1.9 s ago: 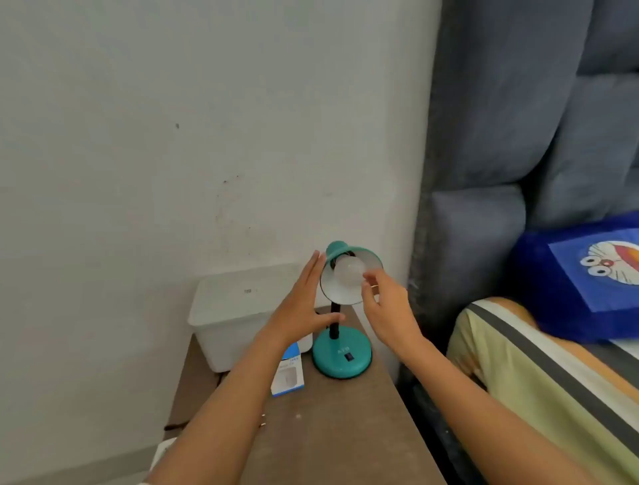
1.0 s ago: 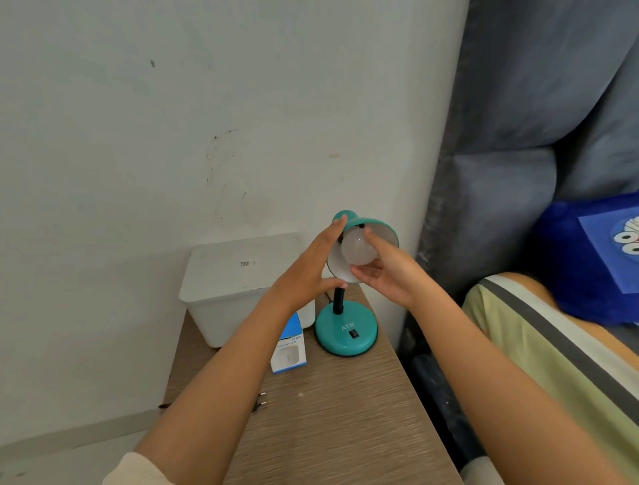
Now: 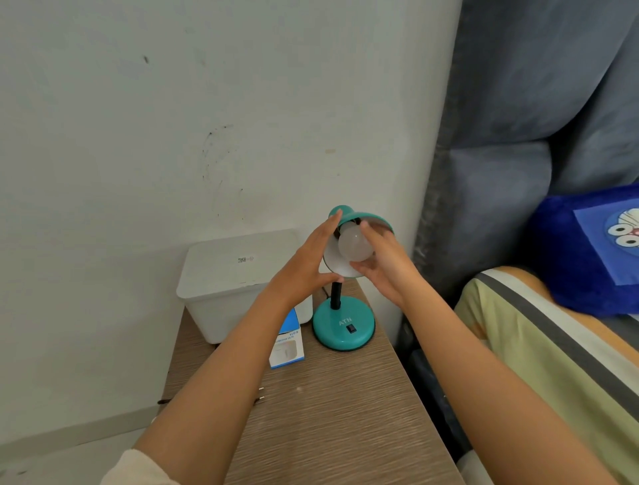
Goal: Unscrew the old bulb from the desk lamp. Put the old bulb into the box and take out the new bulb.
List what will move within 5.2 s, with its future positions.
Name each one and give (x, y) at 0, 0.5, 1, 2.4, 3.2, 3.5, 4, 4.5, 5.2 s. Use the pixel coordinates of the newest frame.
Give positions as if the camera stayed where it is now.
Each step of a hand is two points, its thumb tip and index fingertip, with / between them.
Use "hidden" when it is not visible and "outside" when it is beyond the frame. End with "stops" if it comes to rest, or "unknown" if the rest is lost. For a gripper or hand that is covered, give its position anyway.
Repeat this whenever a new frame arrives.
small white light bulb: (355, 243) (362, 243) (361, 243) (359, 343) (317, 349) (317, 354) (300, 365) stops
blue and white bulb carton: (288, 339) (288, 339) (288, 339) (288, 339) (285, 332) (288, 334) (284, 347) (282, 352) (275, 360)
left hand: (345, 279)/(338, 213) (349, 276)/(345, 212) (351, 275)/(346, 213) (301, 305)/(279, 279) (296, 340)/(272, 305) (293, 343)/(273, 311) (289, 357)/(268, 317) (289, 364)/(268, 319) (282, 372)/(254, 318)
right hand: (359, 225)/(359, 225) (360, 224)/(361, 228) (363, 226)/(358, 228) (348, 340)/(359, 324) (308, 351)/(328, 334) (311, 351)/(330, 340) (284, 340)/(281, 320) (275, 320)/(272, 315) (285, 311)/(288, 311)

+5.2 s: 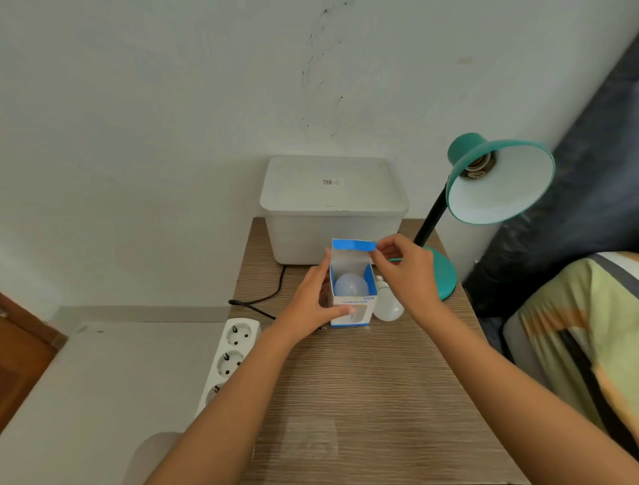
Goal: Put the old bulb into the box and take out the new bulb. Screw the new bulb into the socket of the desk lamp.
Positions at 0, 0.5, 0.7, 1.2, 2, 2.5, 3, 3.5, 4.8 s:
white LED light bulb: (350, 286) (347, 283) (347, 280) (361, 271) (407, 263) (386, 262) (379, 268) (376, 267) (511, 202)
blue and white bulb carton: (352, 295) (352, 297) (352, 296) (351, 296) (350, 293) (350, 294) (347, 294) (346, 291) (373, 294)
left hand: (358, 309)/(331, 248) (355, 307)/(327, 247) (357, 306)/(328, 247) (357, 306)/(328, 249) (352, 307)/(325, 247) (351, 308)/(329, 252) (349, 303)/(331, 257) (347, 300)/(333, 253) (465, 233)/(495, 133)
right hand: (373, 246)/(375, 247) (340, 288)/(349, 287) (342, 287)/(351, 280) (347, 276)/(349, 249) (394, 250)/(398, 246) (369, 245)/(375, 244) (365, 272)/(374, 245) (364, 272)/(375, 246) (499, 196)/(515, 172)

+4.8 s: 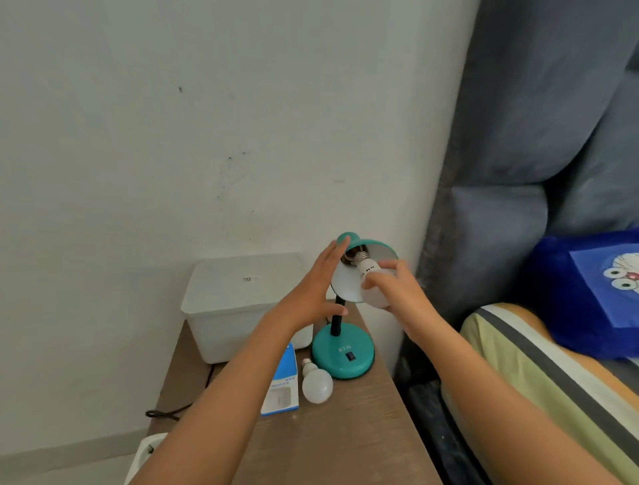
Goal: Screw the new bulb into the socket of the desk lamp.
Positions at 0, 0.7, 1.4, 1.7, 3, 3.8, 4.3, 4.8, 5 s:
white LED light bulb: (374, 282) (365, 266) stops
right hand: (361, 280)/(373, 260) (362, 255)/(371, 257) (355, 257)/(367, 260) (353, 258)/(365, 261) (363, 253)/(371, 259) (359, 256)/(362, 264) (355, 255)/(371, 256) (352, 262)/(373, 250) (354, 260)/(374, 250)

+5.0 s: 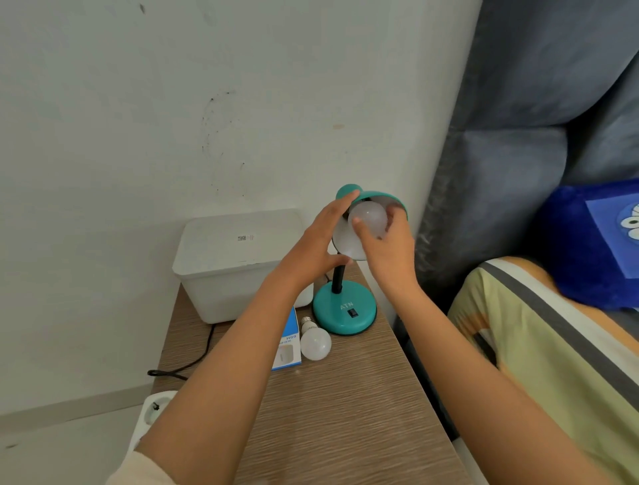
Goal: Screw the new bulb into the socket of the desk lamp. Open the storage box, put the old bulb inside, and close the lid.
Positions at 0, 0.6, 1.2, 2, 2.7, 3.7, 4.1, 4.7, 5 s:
white storage box lid: (242, 240) (242, 240) (242, 240) (245, 240) (246, 235) (226, 290) (286, 423) (298, 424) (298, 425)
left hand: (353, 262)/(354, 193) (353, 261)/(353, 191) (322, 277)/(311, 232) (215, 264)/(181, 242) (212, 254)/(188, 237) (167, 370)/(104, 314) outside/(173, 471) outside/(203, 466) outside/(208, 446)
right hand: (356, 215)/(378, 203) (354, 214)/(375, 197) (342, 280)/(350, 272) (294, 238)/(309, 225) (300, 229)/(306, 227) (299, 313)/(317, 281) (362, 474)/(376, 430) (365, 462)/(378, 426) (363, 455)/(375, 417)

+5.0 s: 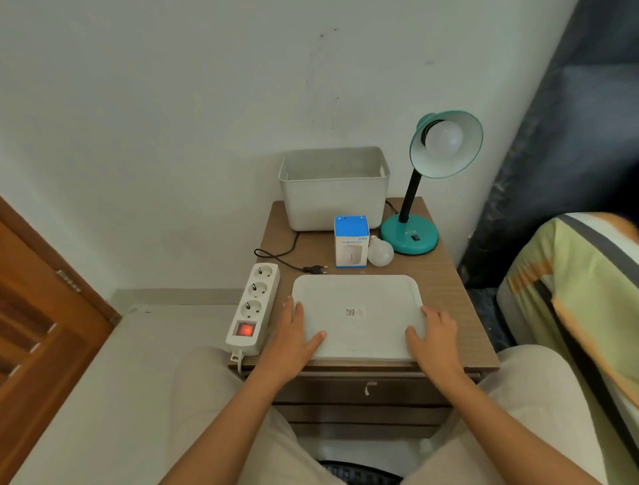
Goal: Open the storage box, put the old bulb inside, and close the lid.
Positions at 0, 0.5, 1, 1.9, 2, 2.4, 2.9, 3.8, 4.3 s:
small white light bulb: (379, 252) (378, 249) (382, 241) (338, 166) (338, 166) (344, 161) (344, 154) (347, 168) (347, 168)
white storage box lid: (356, 316) (362, 329) (362, 329) (362, 329) (362, 329) (362, 329) (362, 329) (355, 313) (354, 316)
left hand: (324, 327)/(296, 296) (303, 186)/(269, 176) (310, 177)/(277, 166) (310, 176)/(281, 162) (310, 177)/(281, 162) (311, 177)/(281, 163) (304, 170)/(278, 158) (321, 320)/(290, 297) (317, 322)/(289, 300)
right hand: (410, 325)/(423, 305) (378, 244)/(386, 235) (373, 240)/(386, 231) (334, 177)/(336, 163) (336, 177)/(336, 162) (348, 168)/(349, 153) (349, 162)/(354, 150) (410, 319)/(423, 302) (409, 328)/(425, 310)

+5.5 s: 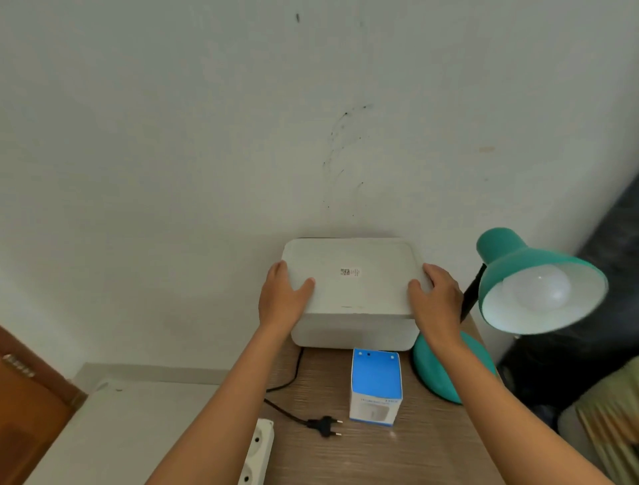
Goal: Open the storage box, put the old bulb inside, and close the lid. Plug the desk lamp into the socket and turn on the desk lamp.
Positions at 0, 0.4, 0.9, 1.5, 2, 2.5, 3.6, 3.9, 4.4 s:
black plug with cord: (323, 426) (323, 426) (323, 426) (323, 426) (323, 426) (323, 426) (246, 429) (245, 437) (245, 445)
left hand: (310, 275)/(286, 260) (314, 262)/(298, 256) (311, 271)/(284, 253) (310, 279)/(281, 259) (300, 276)/(298, 278) (264, 430)/(236, 393) (263, 477)/(236, 425) (265, 479)/(246, 435) (263, 478)/(242, 431)
right hand: (413, 281)/(420, 268) (418, 271)/(426, 257) (416, 281)/(429, 266) (414, 278)/(429, 263) (413, 282)/(421, 267) (308, 392)/(305, 364) (244, 431)/(251, 417) (247, 441)/(247, 427) (248, 453)/(245, 442)

